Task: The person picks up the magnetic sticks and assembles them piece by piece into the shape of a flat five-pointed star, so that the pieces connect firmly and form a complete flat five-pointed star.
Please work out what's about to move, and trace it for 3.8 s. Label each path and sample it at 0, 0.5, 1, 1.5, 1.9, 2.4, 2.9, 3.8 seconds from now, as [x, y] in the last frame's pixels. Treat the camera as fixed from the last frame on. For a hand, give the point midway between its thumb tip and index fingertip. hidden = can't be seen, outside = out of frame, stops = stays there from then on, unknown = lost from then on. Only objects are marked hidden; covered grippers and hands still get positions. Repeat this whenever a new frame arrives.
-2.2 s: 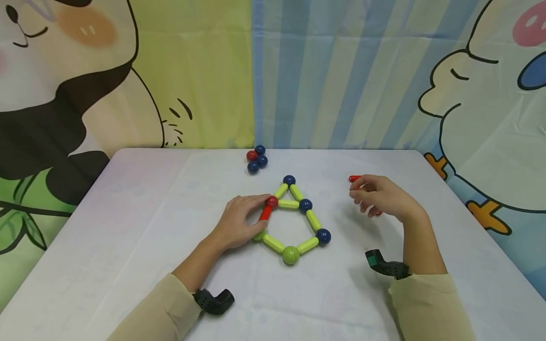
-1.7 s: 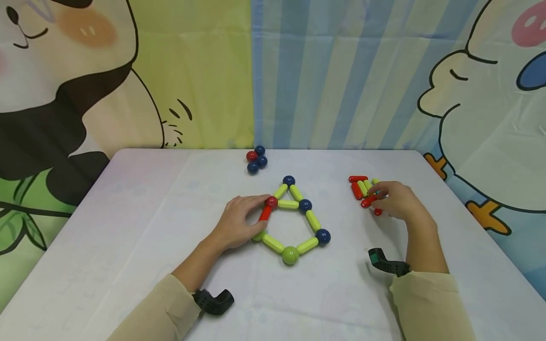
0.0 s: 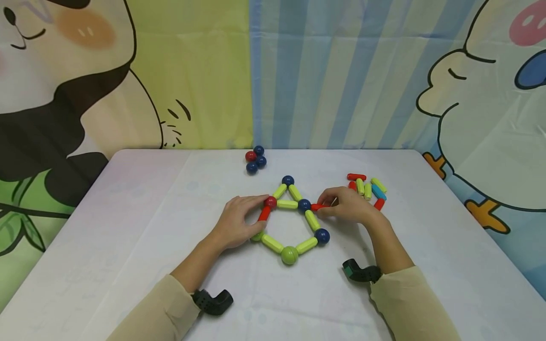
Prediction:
red magnetic stick: [380, 204] [380, 204] [380, 204] [379, 207] [369, 206] [360, 205] [340, 221] [333, 224]
right hand: [317, 211] [329, 205] [362, 195] [379, 203] [372, 210] [361, 208] [341, 220] [336, 216]

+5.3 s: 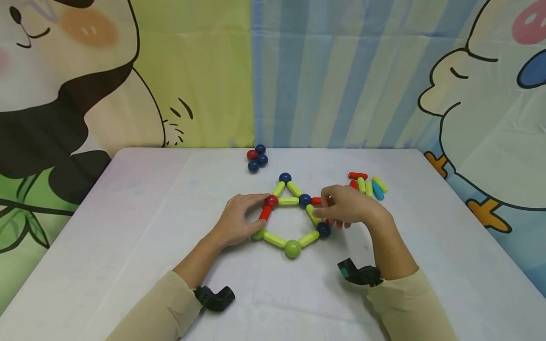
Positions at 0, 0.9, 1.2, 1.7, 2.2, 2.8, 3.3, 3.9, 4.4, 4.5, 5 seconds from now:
dark blue magnetic ball: [262, 160] [262, 160] [262, 160] [269, 161] [272, 159] [278, 149] [289, 146] [318, 166] [335, 183] [338, 185] [338, 202]
right hand: [317, 216] [273, 163] [265, 162] [266, 162] [269, 158] [275, 147] [288, 144] [317, 164] [334, 181] [337, 184] [338, 200]

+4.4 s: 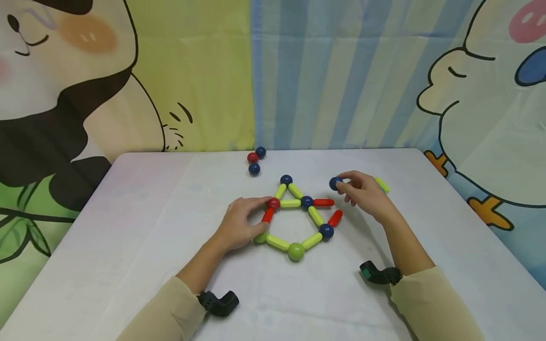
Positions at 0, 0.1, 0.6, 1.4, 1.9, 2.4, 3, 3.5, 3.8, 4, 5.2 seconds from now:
magnetic stick-and-ball star frame: [293, 221] [293, 221] [294, 221] [294, 221] [293, 224] [298, 231] [294, 226] [284, 223] stops
red magnetic stick: [323, 203] [323, 203] [323, 203] [324, 203] [320, 202] [312, 198] [299, 193] [281, 191] [280, 191] stops
red magnetic stick: [335, 219] [335, 219] [335, 219] [334, 217] [331, 214] [326, 204] [315, 198] [297, 192] [295, 192] stops
dark blue magnetic ball: [336, 184] [339, 186] [340, 203] [340, 205] [336, 201] [323, 191] [310, 185] [289, 181] [287, 181] [285, 180] [282, 180]
red magnetic stick: [354, 186] [354, 186] [354, 186] [354, 186] [354, 186] [354, 186] [354, 186] [354, 186] [354, 186] [354, 186] [325, 196]
left hand: [267, 211] [267, 211] [267, 211] [268, 211] [267, 211] [264, 210] [257, 196] [239, 205] [237, 204] [236, 205] [243, 208]
right hand: [335, 181] [338, 185] [339, 201] [339, 209] [336, 204] [332, 212] [325, 211] [310, 204] [307, 201] [315, 191] [326, 198]

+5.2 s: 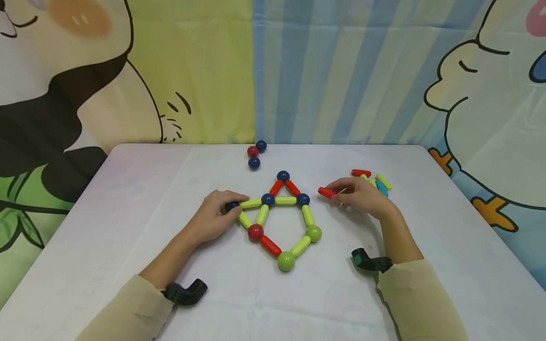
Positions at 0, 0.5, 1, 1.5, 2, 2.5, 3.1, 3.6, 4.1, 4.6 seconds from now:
red magnetic stick: [327, 193] [320, 202] stops
light blue magnetic stick: [381, 188] [381, 188] [381, 188] [381, 188] [381, 187] [380, 176] [349, 195] [332, 223] stops
right hand: [328, 195] [319, 203] [344, 172] [382, 170] [382, 188] [381, 175] [350, 195] [332, 219] stops

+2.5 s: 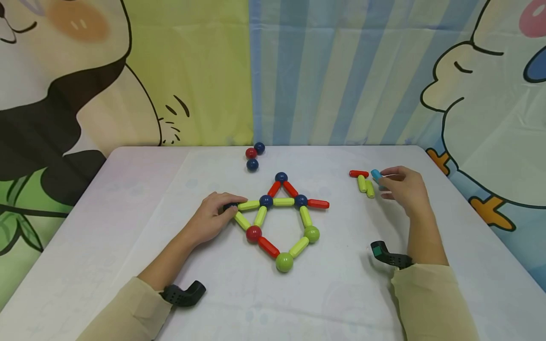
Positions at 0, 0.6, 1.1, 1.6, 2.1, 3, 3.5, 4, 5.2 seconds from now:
light blue magnetic stick: [377, 176] [347, 196] [329, 223] [326, 226] stops
dark blue magnetic ball: [252, 165] [252, 165] [252, 165] [252, 165] [252, 165] [252, 165] [252, 165] [251, 164] [263, 148]
right hand: [378, 175] [347, 196] [330, 219] [328, 220] [330, 218] [314, 163] [268, 153] [248, 162] [259, 147]

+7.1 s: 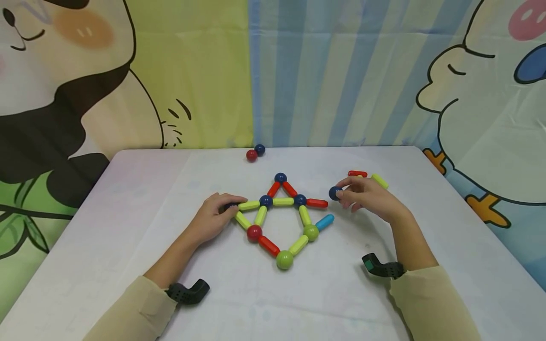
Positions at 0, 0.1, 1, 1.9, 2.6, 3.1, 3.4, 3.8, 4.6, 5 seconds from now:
red magnetic stick: [274, 189] [274, 189] [274, 189] [270, 188] [254, 194] [249, 202] [249, 201] [245, 212] [240, 223] [240, 223]
red magnetic stick: [290, 189] [290, 189] [290, 189] [286, 187] [269, 186] [259, 190] [259, 190] [252, 198] [243, 204] [242, 204]
dark blue magnetic ball: [281, 178] [281, 178] [281, 178] [276, 177] [254, 181] [243, 189] [242, 189] [235, 200] [223, 209] [223, 209]
red magnetic stick: [317, 203] [317, 203] [317, 203] [314, 203] [299, 189] [289, 184] [288, 183] [281, 186] [265, 186] [265, 186]
light blue magnetic stick: [324, 223] [324, 223] [324, 223] [321, 217] [312, 198] [303, 189] [301, 189] [296, 188] [280, 186] [281, 186]
dark blue magnetic ball: [335, 193] [337, 198] [334, 211] [331, 206] [314, 186] [300, 176] [299, 176] [290, 176] [272, 175] [272, 176]
left hand: [239, 204] [239, 205] [239, 205] [237, 206] [239, 212] [241, 218] [236, 198] [234, 200] [235, 205] [235, 205]
right hand: [335, 192] [337, 197] [331, 208] [329, 202] [315, 201] [310, 202] [307, 201] [305, 201] [351, 177] [367, 185]

